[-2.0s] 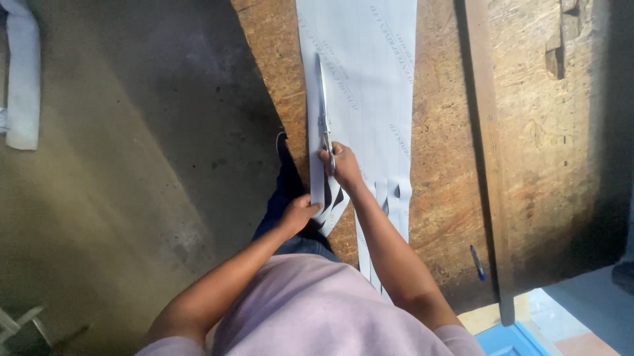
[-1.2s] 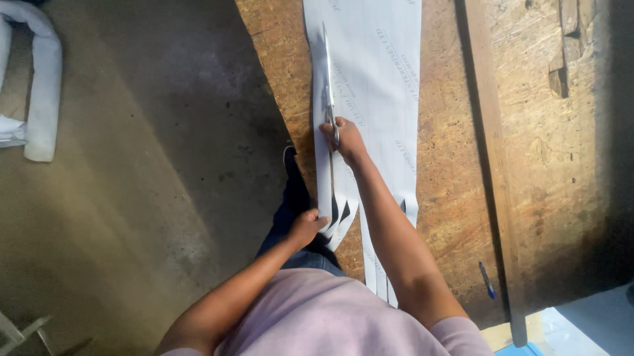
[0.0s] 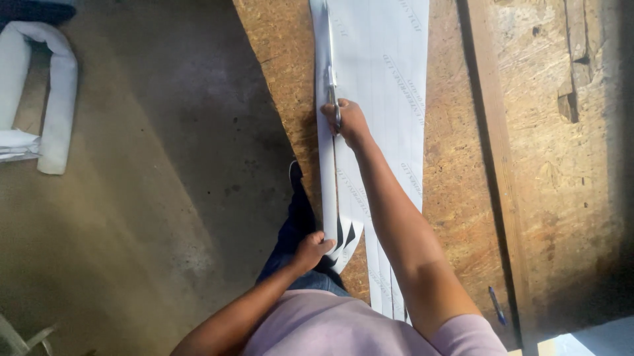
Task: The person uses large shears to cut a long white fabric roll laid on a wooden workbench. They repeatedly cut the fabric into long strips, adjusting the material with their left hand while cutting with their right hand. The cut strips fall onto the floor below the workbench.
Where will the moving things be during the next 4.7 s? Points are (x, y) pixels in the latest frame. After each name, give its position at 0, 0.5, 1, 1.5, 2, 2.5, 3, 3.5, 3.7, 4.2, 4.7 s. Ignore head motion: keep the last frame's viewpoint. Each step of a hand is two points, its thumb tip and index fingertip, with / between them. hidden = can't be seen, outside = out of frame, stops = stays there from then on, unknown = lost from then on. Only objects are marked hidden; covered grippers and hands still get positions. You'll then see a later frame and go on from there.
large metal shears: (332, 79) (332, 65) (330, 40) (329, 13) outside outside (336, 70) (383, 276) (384, 274) (374, 237) (406, 282)
long white fabric strip: (325, 138) (326, 131) (326, 120) (325, 107) (328, 101) (328, 99) (326, 85) (326, 121) (322, 140) stops
left hand: (335, 243)/(325, 249) (336, 244)/(326, 250) (334, 244)/(325, 250) (334, 245)/(320, 249) (336, 246)/(325, 251) (335, 245)/(323, 247) (331, 240)/(336, 236) (317, 239)/(320, 237) (333, 242)/(335, 237) (343, 225)/(344, 223) (329, 135)/(332, 127)
right hand: (322, 111)/(328, 116) (323, 96)/(330, 100) (321, 71)/(331, 76) (320, 45)/(328, 52) (319, 30)/(327, 32) (323, 23)/(329, 26) (339, 110)/(345, 117) (381, 310)/(388, 315) (368, 305)/(370, 301) (349, 275)/(351, 258) (389, 321)/(389, 305)

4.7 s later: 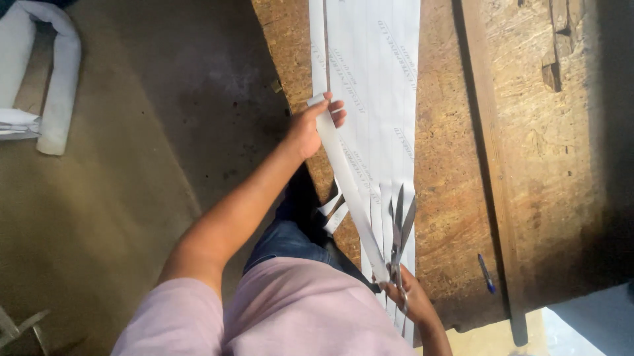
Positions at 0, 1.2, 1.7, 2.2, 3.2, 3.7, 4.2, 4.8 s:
large metal shears: (397, 247) (367, 182) (366, 210) (380, 221) (354, 244) (346, 224) (365, 233) (355, 219)
long white fabric strip: (321, 109) (317, 43) (328, 100) (333, 123) (334, 132) (333, 127) (333, 127) (324, 124)
left hand: (327, 102)/(330, 96) outside (344, 178)/(343, 182) (341, 173)/(340, 171) (320, 170)/(337, 175) (319, 170)/(338, 175) (338, 167)/(337, 168) (337, 190)/(333, 191)
right hand: (380, 282)/(381, 270) (364, 209)/(369, 211) (358, 240)/(358, 240) (374, 252)/(375, 249) (354, 277)/(357, 281) (343, 257)/(346, 266) (365, 271)/(368, 273) (354, 249)/(358, 253)

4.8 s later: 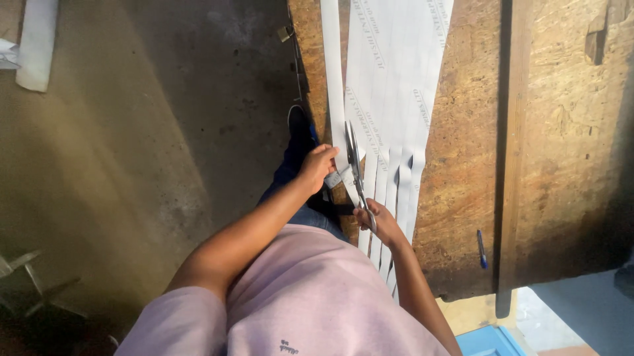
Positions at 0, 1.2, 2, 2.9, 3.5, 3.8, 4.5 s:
large metal shears: (358, 180) (354, 174) (352, 174) (350, 173) (350, 170) (349, 166) (347, 163)
long white fabric strip: (334, 74) (336, 84) stops
right hand: (354, 210)/(357, 215) (345, 200)/(351, 202) (344, 200)/(349, 203) (344, 202)/(348, 206) (343, 200)/(347, 202) (342, 195)/(346, 197) (340, 192)/(344, 196)

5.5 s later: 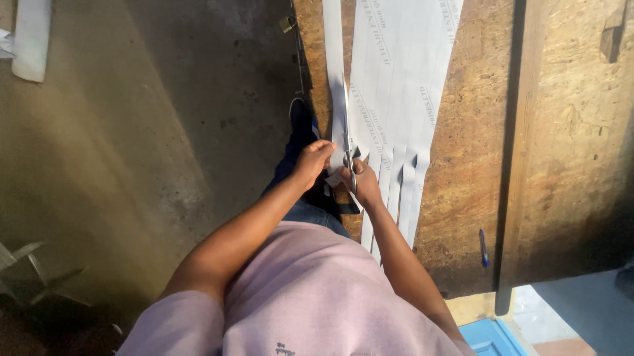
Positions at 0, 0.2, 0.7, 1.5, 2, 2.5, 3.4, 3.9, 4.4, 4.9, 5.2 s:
large metal shears: (349, 140) (349, 139) (347, 131) (347, 118) (346, 101) (345, 101) (345, 69) (344, 69) (343, 58) (342, 37) (343, 39)
long white fabric strip: (335, 71) (334, 72) (335, 71) (336, 71) (336, 68) (335, 66) (336, 64) (334, 64) (333, 64) (333, 56) (334, 54)
left hand: (336, 145)/(337, 148) (335, 145)/(336, 148) (335, 147)/(336, 148) (333, 149)/(335, 150) (331, 151)/(335, 150) (330, 154)/(334, 153) (331, 155)/(334, 155) stops
right hand: (337, 169)/(342, 172) (339, 173)/(342, 176) (337, 164)/(341, 166) (339, 150)/(341, 152) (339, 135)/(341, 138) (339, 136)/(342, 138) (336, 107)/(339, 108) (337, 107)/(339, 110) (337, 99)/(338, 100) (335, 79)/(337, 79) (336, 79)/(337, 79)

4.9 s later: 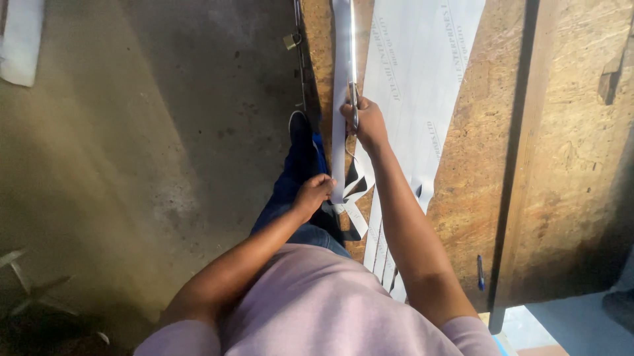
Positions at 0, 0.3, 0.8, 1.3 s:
large metal shears: (353, 71) (353, 73) (354, 54) (354, 32)
long white fabric strip: (341, 84) (341, 82) (340, 73) (339, 70)
right hand: (344, 111)/(345, 110) (345, 111)/(346, 111) (344, 93)/(346, 93) (343, 72)/(346, 74)

